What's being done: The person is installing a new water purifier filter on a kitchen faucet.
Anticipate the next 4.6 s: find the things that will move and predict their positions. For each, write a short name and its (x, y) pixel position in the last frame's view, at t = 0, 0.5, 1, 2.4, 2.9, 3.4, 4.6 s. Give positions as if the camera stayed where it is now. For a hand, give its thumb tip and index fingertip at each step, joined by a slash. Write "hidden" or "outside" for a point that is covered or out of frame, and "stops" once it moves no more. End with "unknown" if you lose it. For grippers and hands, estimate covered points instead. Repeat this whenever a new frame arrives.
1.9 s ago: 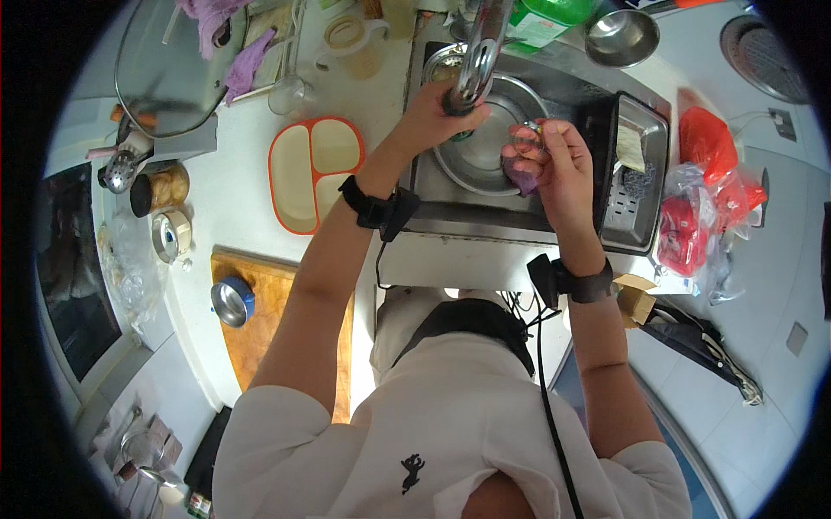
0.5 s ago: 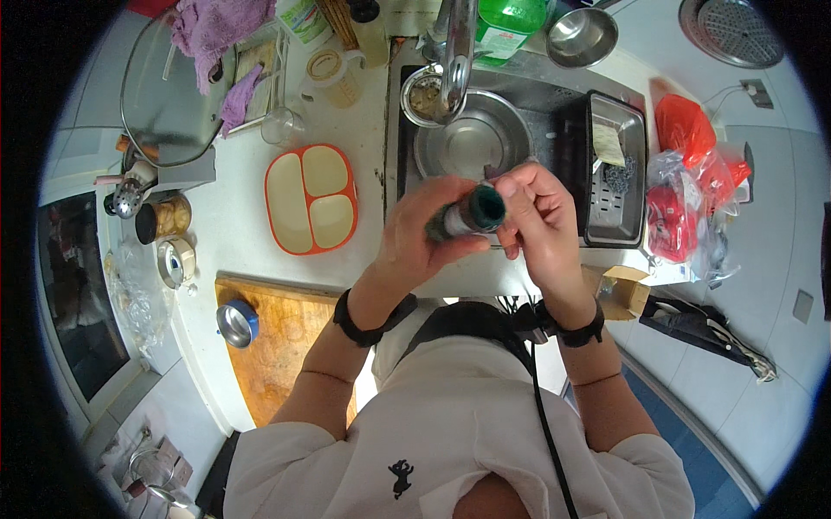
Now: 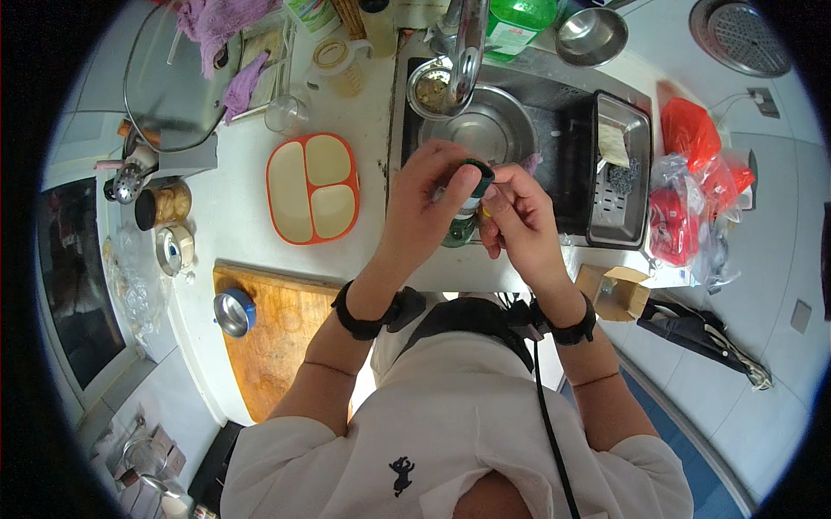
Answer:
dark green faucet filter attachment with white band: (467, 197) (469, 204) (447, 161) (451, 120) (483, 98) (472, 128) (480, 125)
metal hose clamp with yellow key: (482, 208) (487, 210) (467, 162) (449, 130) hidden hidden hidden
left hand: (470, 172)/(470, 154) (469, 190)/(491, 180) (436, 158)/(463, 145) (471, 118)/(449, 101) (501, 101)/(480, 90) (488, 127)/(473, 109) (498, 131)/(487, 108)
right hand: (488, 190)/(477, 186) (483, 211)/(482, 184) (470, 174)/(471, 160) (508, 139)/(507, 82) (514, 56)/(530, 43) (471, 82)/(464, 67) (575, 63)/(577, 17)

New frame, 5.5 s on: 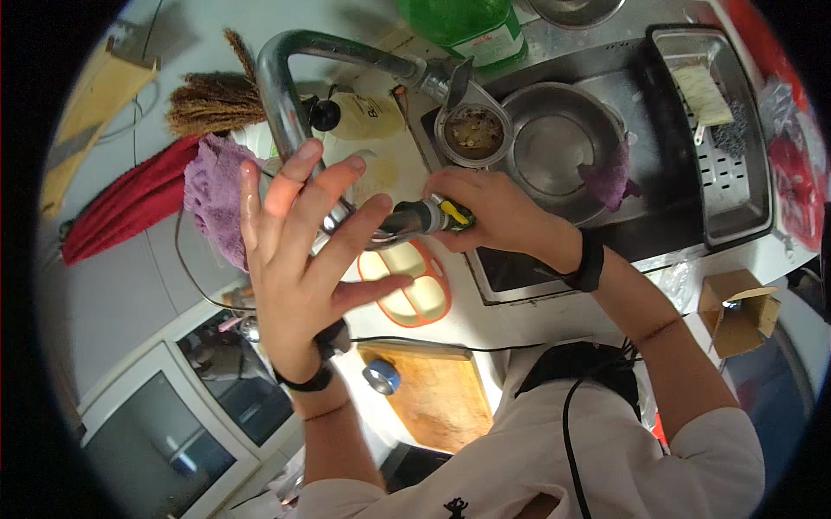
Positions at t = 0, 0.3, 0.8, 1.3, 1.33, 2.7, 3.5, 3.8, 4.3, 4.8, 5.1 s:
dark green faucet filter attachment with white band: (431, 214) (432, 223) (435, 237) (433, 251) (432, 250) (461, 243) (448, 245) (452, 249) (460, 257) (454, 245) (447, 230)
metal hose clamp with yellow key: (444, 211) (447, 217) (446, 236) (442, 254) (441, 253) (466, 235) (467, 245) (470, 248) (474, 252) (469, 243) (467, 230)
left hand: (398, 269)/(382, 208) (339, 229)/(353, 220) (334, 261)/(349, 232) (351, 277)/(367, 251) (353, 275)/(368, 250) (344, 262)/(375, 214) (381, 274)/(386, 269) (384, 274)/(392, 263) (385, 274)/(403, 248) (387, 263)/(390, 257) (407, 262)/(399, 260)
right hand: (438, 240)/(432, 194) (443, 238)/(429, 198) (438, 265)/(432, 217) (449, 260)/(439, 229) (448, 258)/(438, 228) (451, 284)/(451, 251) (460, 243)/(446, 219) (466, 248)/(448, 223) (466, 278)/(456, 240) (461, 266)/(448, 227) (474, 230)/(450, 197)

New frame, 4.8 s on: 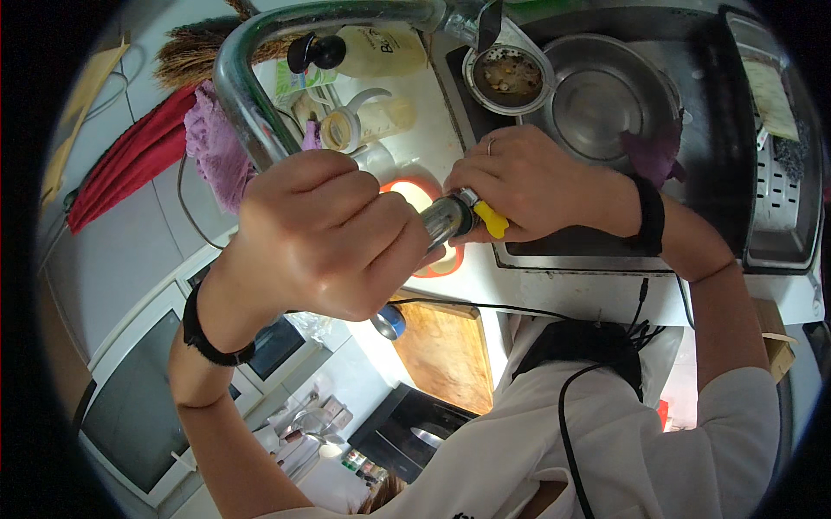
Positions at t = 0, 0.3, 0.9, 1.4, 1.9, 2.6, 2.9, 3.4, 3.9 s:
dark green faucet filter attachment with white band: (461, 211) (455, 193) (465, 214) (471, 210) (487, 210) (479, 210) (473, 212) (480, 210) (480, 208)
metal hose clamp with yellow key: (479, 210) (478, 196) (487, 215) (492, 210) (505, 207) (504, 206) (502, 210) (507, 207) (505, 203)
left hand: (369, 238)/(369, 235) (393, 237)/(380, 239) (399, 236)/(392, 238) (388, 242)/(398, 230) (398, 234)/(415, 218) (389, 239)/(395, 229) (403, 227)/(399, 229) (412, 225)/(406, 232) (399, 233)/(407, 225)
right hand: (467, 235)/(456, 190) (487, 196)/(461, 156) (485, 223)/(468, 183) (496, 204)/(469, 173) (492, 243)/(464, 194) (484, 226)/(480, 190) (484, 221)/(458, 188) (488, 226)/(476, 191) (477, 233)/(462, 195)

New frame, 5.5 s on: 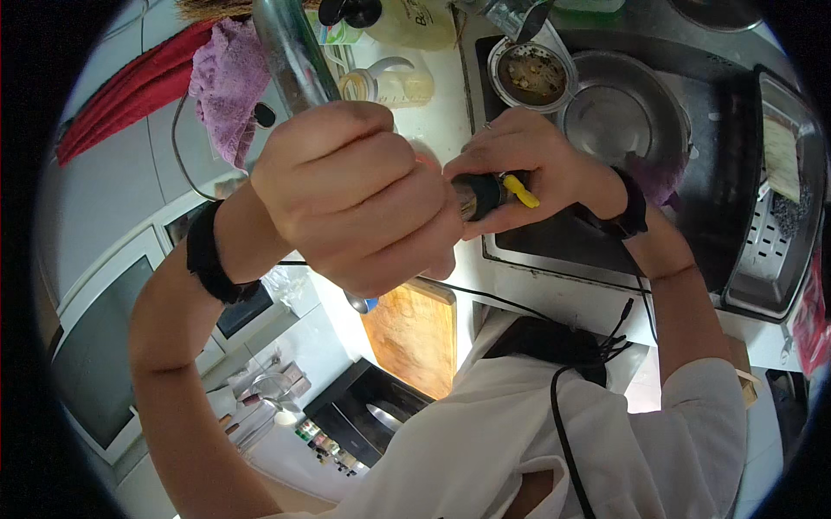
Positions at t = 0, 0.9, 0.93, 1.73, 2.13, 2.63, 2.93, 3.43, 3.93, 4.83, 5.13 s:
dark green faucet filter attachment with white band: (491, 192) (493, 160) (496, 162) (503, 179) (502, 173) (514, 160) (525, 163) (543, 178) (536, 182) (482, 192) (504, 189)
metal hose clamp with yellow key: (512, 188) (508, 183) (507, 184) (509, 203) (511, 195) (519, 189) (518, 178) (520, 184) (506, 184) (432, 205) (432, 205)
left hand: (469, 250)/(419, 185) (433, 37)/(411, 31) (433, 40)/(411, 31) (510, 214)/(475, 135) (540, 178)/(493, 127) (563, 185)/(529, 122) (579, 183)/(537, 131) (578, 208)/(534, 145) (555, 210)/(515, 147) (467, 141)/(503, 159) (510, 147)/(518, 163)
right hand: (472, 231)/(449, 179) (455, 183)/(470, 135) (454, 186)/(468, 138) (503, 197)/(509, 136) (543, 207)/(549, 160) (560, 210)/(608, 46) (402, 140)/(400, 98) (449, 151)/(427, 133) (454, 138)/(430, 117) (464, 214)/(439, 172) (525, 221)/(469, 168)

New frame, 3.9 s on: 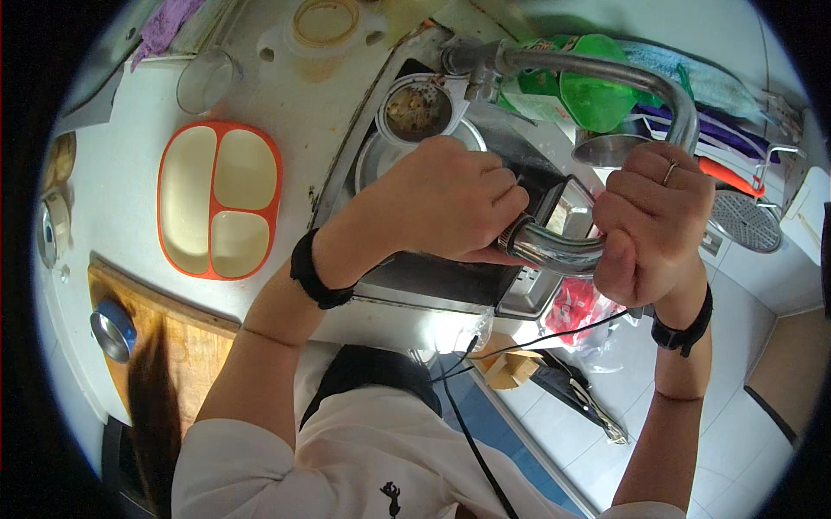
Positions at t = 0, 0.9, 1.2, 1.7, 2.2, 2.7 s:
dark green faucet filter attachment with white band: (509, 236) (460, 231) (473, 233) (477, 216) (451, 224) (464, 238)
metal hose clamp with yellow key: (513, 237) (490, 245) (490, 245) (490, 245) (490, 245) (481, 244)
left hand: (499, 255)/(500, 205) (469, 181)/(480, 207) (497, 203)/(487, 215) (501, 185)/(481, 197) (482, 241)/(493, 192) (487, 260)/(510, 218)
right hand: (604, 233)/(616, 224) (544, 265)/(592, 246) (567, 273)/(606, 252) (560, 260)/(625, 241) (535, 265)/(587, 248) (544, 262)/(590, 253)

